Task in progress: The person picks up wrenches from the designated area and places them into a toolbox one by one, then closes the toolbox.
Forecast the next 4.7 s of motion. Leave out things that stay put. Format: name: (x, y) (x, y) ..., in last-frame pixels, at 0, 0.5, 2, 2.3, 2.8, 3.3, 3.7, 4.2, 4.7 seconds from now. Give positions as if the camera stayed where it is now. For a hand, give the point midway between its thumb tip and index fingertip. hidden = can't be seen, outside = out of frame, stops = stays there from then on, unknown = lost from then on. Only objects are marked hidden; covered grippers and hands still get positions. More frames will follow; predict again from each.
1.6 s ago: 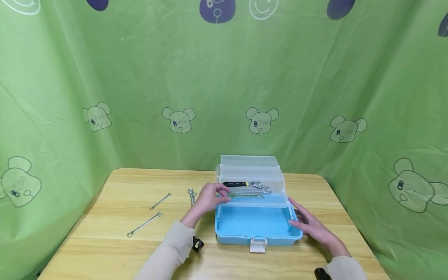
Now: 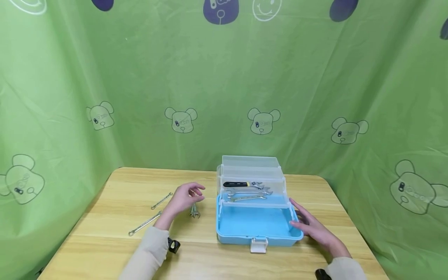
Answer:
small silver wrench: (162, 201) (162, 201) (163, 201) (164, 202) (166, 201) (173, 195) (180, 193) (189, 192) (205, 191)
left hand: (216, 192) (182, 196) (169, 206) (169, 206) (170, 202) (177, 194) (182, 193) (192, 191) (208, 191)

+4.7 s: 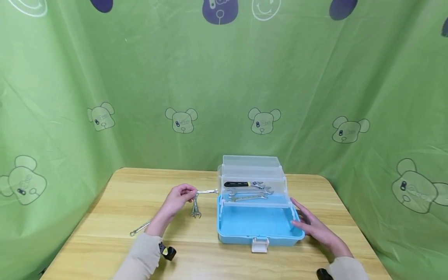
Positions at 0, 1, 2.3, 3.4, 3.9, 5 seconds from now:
small silver wrench: (206, 191) (244, 197) (254, 197) hidden hidden hidden
left hand: (208, 191) (247, 192) (257, 198) (256, 198) (235, 192) (207, 208)

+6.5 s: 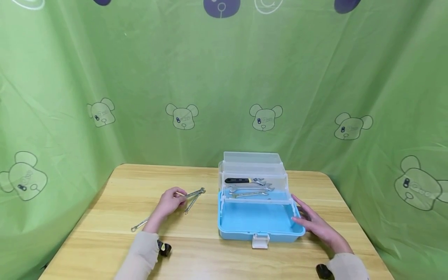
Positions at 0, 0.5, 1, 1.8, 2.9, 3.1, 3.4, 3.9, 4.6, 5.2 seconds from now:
silver open-ended wrench: (193, 194) (194, 192) (195, 192) (194, 179) (216, 165) (222, 165) (231, 166) (237, 166) (245, 167) (245, 168)
left hand: (199, 196) (199, 193) (199, 192) (194, 180) (213, 167) (221, 166) (231, 166) (238, 164) (244, 165) (244, 166)

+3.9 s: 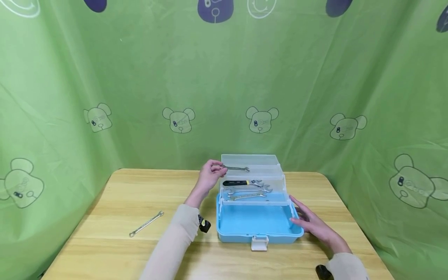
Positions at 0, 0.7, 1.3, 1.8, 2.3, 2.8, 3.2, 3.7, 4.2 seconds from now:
left hand: (236, 166) (242, 167) (241, 168) (241, 168) (236, 170) (191, 195) (160, 222) (150, 232) (151, 235)

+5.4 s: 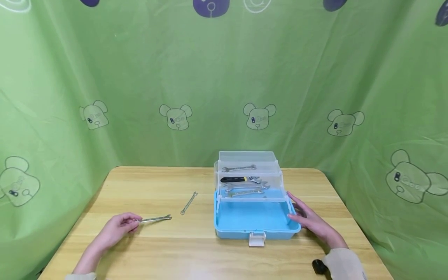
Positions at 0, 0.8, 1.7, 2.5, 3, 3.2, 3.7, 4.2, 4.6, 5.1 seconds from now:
long silver combination wrench: (153, 220) (154, 207) (175, 188) (213, 173) (225, 170) (229, 170) (235, 170) (238, 170) (240, 170) (242, 171)
left hand: (153, 221) (152, 208) (175, 191) (212, 174) (225, 168) (228, 168) (233, 167) (238, 167) (240, 167) (242, 169)

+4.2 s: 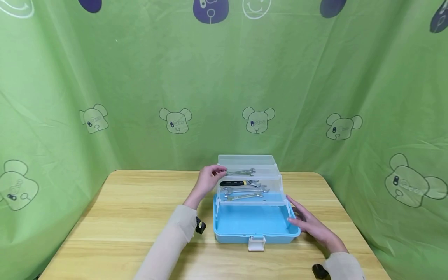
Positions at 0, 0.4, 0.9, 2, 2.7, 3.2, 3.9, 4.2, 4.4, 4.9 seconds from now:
slim silver wrench: hidden hidden hidden hidden (189, 206) (193, 208) (197, 212) (196, 209) stops
left hand: (237, 170) (240, 170) (242, 172) (224, 177) (197, 213) (196, 215) (196, 213) (196, 211) (196, 209) (197, 206)

